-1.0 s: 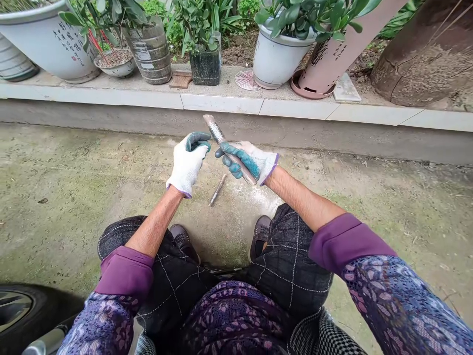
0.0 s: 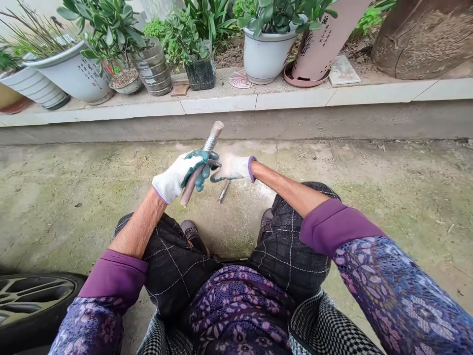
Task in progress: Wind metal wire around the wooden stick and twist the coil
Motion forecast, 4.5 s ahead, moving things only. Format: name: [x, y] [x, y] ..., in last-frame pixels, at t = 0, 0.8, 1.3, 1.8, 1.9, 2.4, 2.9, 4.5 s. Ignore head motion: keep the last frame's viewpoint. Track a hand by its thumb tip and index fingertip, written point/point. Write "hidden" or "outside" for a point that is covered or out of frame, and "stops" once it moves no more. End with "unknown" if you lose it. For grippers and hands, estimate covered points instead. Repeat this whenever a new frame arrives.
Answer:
wooden stick wound with wire: [202, 163] [160, 154] [152, 153] [161, 163] [162, 165] [155, 164] [154, 165] [143, 165]
left hand: [211, 159]/[216, 158] [174, 166]/[173, 156] [165, 165]/[161, 157] unknown
right hand: [214, 178]/[210, 174] [230, 191]/[224, 191] [249, 203]/[240, 202] [242, 233]/[233, 230] [246, 227]/[237, 224] [266, 188]/[258, 190] [274, 173]/[263, 174] [258, 179]/[251, 179]

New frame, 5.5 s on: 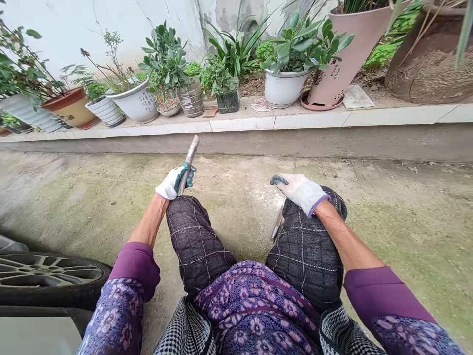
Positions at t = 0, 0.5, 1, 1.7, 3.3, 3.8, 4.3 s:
wooden stick wound with wire: [188, 165] [194, 165] [198, 163] [207, 168] [230, 192] [224, 176] [252, 167]
left hand: [190, 164]/[194, 170] [202, 171]/[195, 168] [205, 170]/[198, 167] [206, 177]/[203, 174] [240, 193]/[238, 190] [224, 180]/[224, 178] [250, 189]/[248, 189]
right hand: [278, 183]/[272, 185] [277, 185]/[273, 187] [276, 185]/[271, 186] [267, 192]/[261, 194] [271, 172]/[267, 174] [259, 173]/[254, 176] [276, 168]/[272, 172]

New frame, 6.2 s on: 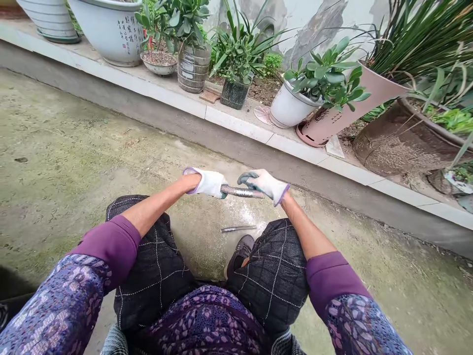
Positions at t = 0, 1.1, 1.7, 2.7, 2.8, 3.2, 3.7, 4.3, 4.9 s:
wooden stick wound with wire: hidden [246, 166] [232, 198] [244, 189] [247, 174] [227, 170] [238, 184] [225, 169] [241, 161]
second wooden stick wound with wire: [239, 229] [239, 229] [239, 229] [239, 229] [239, 229] [239, 229] [239, 229] [239, 229] [244, 221]
right hand: [244, 183]/[239, 186] [252, 179]/[246, 179] [250, 182]/[244, 184] [253, 181]/[246, 181] [251, 181]/[245, 180] [244, 187]/[240, 191] [249, 180]/[244, 182] [244, 186]/[239, 187] [247, 180]/[240, 181]

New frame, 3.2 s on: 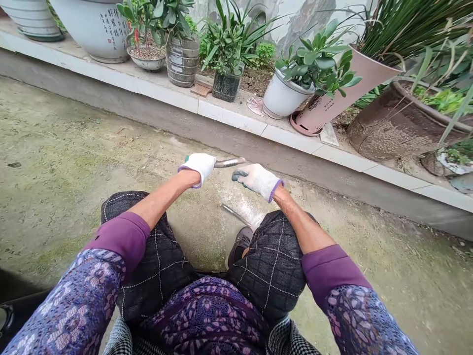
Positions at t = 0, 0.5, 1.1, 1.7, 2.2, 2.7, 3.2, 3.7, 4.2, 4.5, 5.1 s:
wooden stick wound with wire: [222, 164] [233, 177] [219, 163] [234, 153] [225, 185] [229, 156] [225, 187] [219, 181] [241, 164] [214, 134] [228, 169]
second wooden stick wound with wire: [237, 216] [237, 216] [237, 216] [240, 212] [237, 226] [238, 211] [231, 222] [225, 217] stops
left hand: [212, 167]/[212, 167] [215, 175]/[220, 175] [207, 166]/[208, 166] [224, 165]/[222, 165] [211, 182]/[214, 183] [219, 166]/[218, 166] [211, 182]/[213, 184] [204, 180]/[206, 181] [217, 176]/[218, 176] [215, 156]/[213, 157] [215, 174]/[215, 176]
right hand: [238, 179]/[234, 183] [244, 173]/[238, 175] [238, 178]/[233, 180] [241, 173]/[235, 173] [245, 174]/[239, 175] [237, 177]/[233, 177] [245, 172]/[240, 173] [246, 170]/[240, 170] [243, 167]/[240, 170] [232, 165]/[226, 170] [241, 156]/[235, 157]

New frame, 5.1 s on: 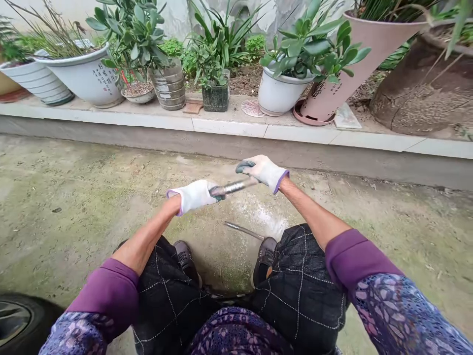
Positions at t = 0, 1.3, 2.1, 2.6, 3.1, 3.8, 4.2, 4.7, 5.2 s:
wooden stick wound with wire: [231, 188] [225, 196] [222, 209] [199, 163] [225, 206] [210, 174] [224, 205] [200, 161] [220, 199]
left hand: [218, 198]/[219, 198] [209, 205]/[208, 200] [203, 209]/[204, 210] [202, 183]/[205, 180] [207, 206]/[209, 207] [204, 187]/[205, 186] [206, 206]/[208, 207] [199, 178]/[200, 176] [202, 201]/[204, 201]
right hand: [242, 172]/[237, 174] [226, 183]/[221, 187] [229, 180]/[227, 183] [224, 181]/[222, 184] unknown

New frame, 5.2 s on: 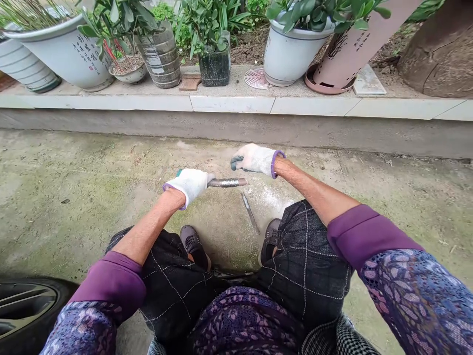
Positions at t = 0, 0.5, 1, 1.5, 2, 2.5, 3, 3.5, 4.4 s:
wooden stick wound with wire: [223, 182] [210, 147] [222, 179] [213, 154] [218, 179] [210, 150] [217, 177] [213, 152] [230, 172]
left hand: [204, 185]/[206, 185] [208, 167]/[210, 165] [207, 185]/[207, 185] [209, 173]/[210, 171] [200, 184]/[202, 185] [207, 172]/[209, 169] [201, 183]/[201, 184] [208, 175]/[211, 170] [215, 186]/[218, 184]
right hand: [236, 168]/[235, 170] [229, 159]/[225, 161] [236, 165]/[232, 167] [230, 158]/[226, 159] [236, 165]/[232, 168] [230, 161]/[226, 162] [231, 168]/[228, 171] [221, 166]/[218, 168] [232, 160]/[227, 164]

